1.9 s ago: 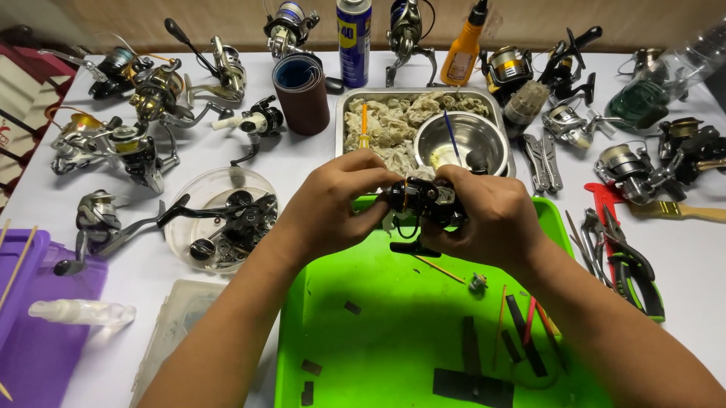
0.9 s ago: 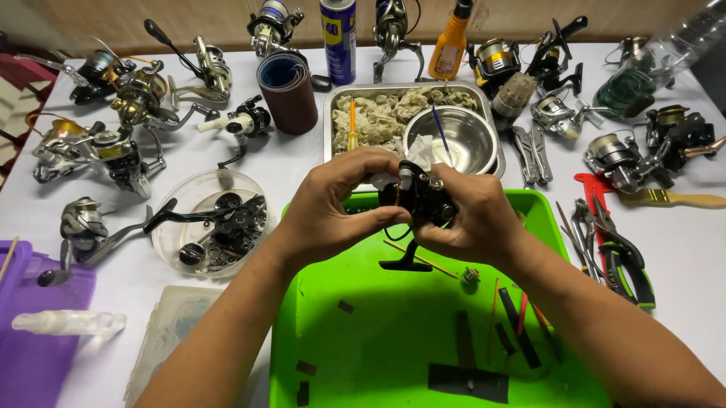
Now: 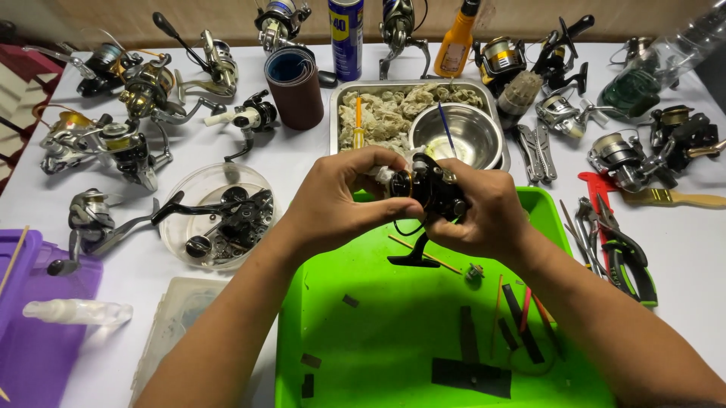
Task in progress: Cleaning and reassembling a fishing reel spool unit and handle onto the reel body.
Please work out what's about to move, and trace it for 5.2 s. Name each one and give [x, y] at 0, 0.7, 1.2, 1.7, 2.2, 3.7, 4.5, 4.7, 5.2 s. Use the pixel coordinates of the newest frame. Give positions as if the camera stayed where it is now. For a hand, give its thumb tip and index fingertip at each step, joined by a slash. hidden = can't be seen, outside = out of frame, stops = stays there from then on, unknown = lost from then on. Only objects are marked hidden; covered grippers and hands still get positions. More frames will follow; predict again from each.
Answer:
black spinning fishing reel: [427, 193] [428, 195] [431, 191] [432, 181] [425, 180] [369, 145] [348, 101] [342, 165] [359, 225]
crumpled white tissue: [388, 175] [388, 173] [434, 149] [403, 133] [392, 139] [339, 348] stops
left hand: [416, 211]/[409, 171] [418, 213]/[409, 170] [422, 206]/[417, 159] [419, 183]/[412, 143] [386, 168]/[391, 149] [410, 145]/[390, 127] [393, 116]/[358, 73] [373, 178]/[352, 145] [388, 243]/[368, 192]
right hand: [427, 214]/[426, 175] [417, 213]/[425, 191] [421, 204]/[435, 201] [425, 198]/[430, 181] [417, 199]/[422, 164] [422, 222]/[423, 140] [609, 39]/[530, 122] [522, 133]/[521, 67] [499, 188]/[471, 167]

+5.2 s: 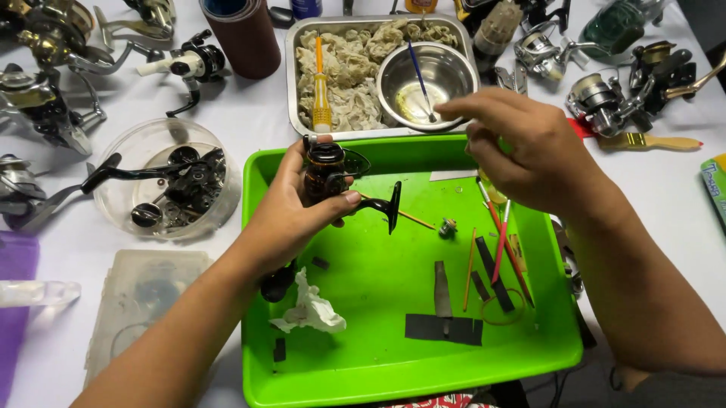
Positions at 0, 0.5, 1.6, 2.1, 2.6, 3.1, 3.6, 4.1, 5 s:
black spinning fishing reel: [324, 181] [326, 180] [339, 193] [336, 190] [339, 197] [351, 217] [357, 233] [257, 152] [206, 141]
left hand: [355, 199]/[333, 144] [358, 196]/[332, 143] [372, 221]/[340, 119] [369, 216]/[332, 121] [368, 228]/[336, 119] [375, 252]/[369, 150] [383, 269]/[386, 170] [262, 150]/[251, 101] [174, 140]/[214, 89]
right hand: [473, 133]/[442, 110] [366, 178]/[352, 143] [357, 183]/[343, 155] [362, 165]/[350, 156] [363, 204]/[344, 172] [388, 216]/[365, 225] [395, 230]/[363, 234] [476, 67]/[419, 71] [447, 219]/[426, 201]

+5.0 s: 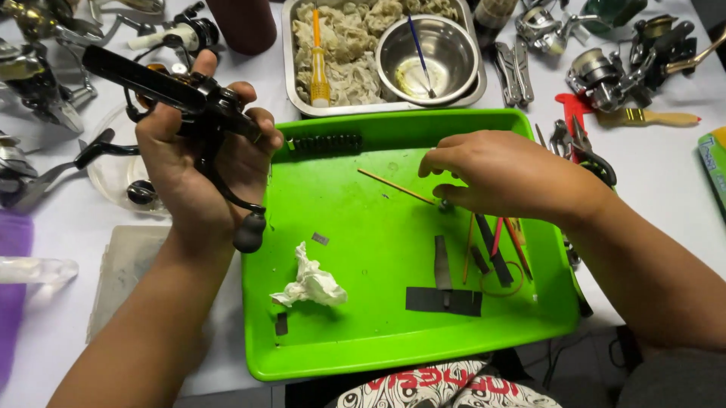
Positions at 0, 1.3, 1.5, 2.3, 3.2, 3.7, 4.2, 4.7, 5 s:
black spinning fishing reel: [204, 111] [326, 167] [324, 164] hidden [327, 157] stops
small metal gear with shaft: [446, 204] [431, 138] [443, 137] [465, 94] [419, 95] [425, 82] [431, 63] [418, 38] [406, 29]
left hand: [172, 109]/[210, 59] [344, 195]/[319, 119] [337, 191]/[314, 124] [454, 135]/[454, 120] [408, 128]/[408, 115] [412, 118]/[414, 104] [419, 110]/[420, 83] [410, 91]/[410, 68] [399, 83]/[402, 52]
right hand: [448, 195]/[427, 177] [439, 154]/[431, 129] [451, 157]/[439, 131] [445, 131]/[452, 91] [416, 135]/[414, 100] [418, 130]/[425, 91] [423, 130]/[437, 79] [418, 100]/[423, 64] [403, 100]/[413, 46]

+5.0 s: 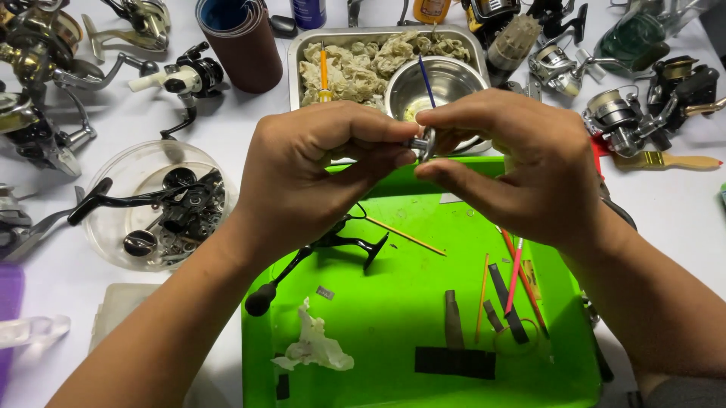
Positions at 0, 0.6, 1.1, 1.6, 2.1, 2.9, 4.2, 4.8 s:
small metal gear with shaft: [423, 144] [416, 140] [417, 137] [412, 149] [414, 153] [413, 157] [420, 152] [438, 253]
left hand: [409, 159]/[413, 132] [405, 157]/[403, 131] [400, 151]/[403, 137] [400, 169]/[402, 149] [400, 169]/[399, 151] [405, 172]/[407, 160] [401, 163]/[400, 151] [194, 357]/[148, 262]
right hand: [413, 175]/[425, 121] [415, 173]/[413, 113] [418, 174]/[425, 117] [413, 182]/[420, 134] [414, 182]/[418, 138] [411, 185]/[422, 143] [418, 182]/[427, 135] [461, 262]/[429, 248]

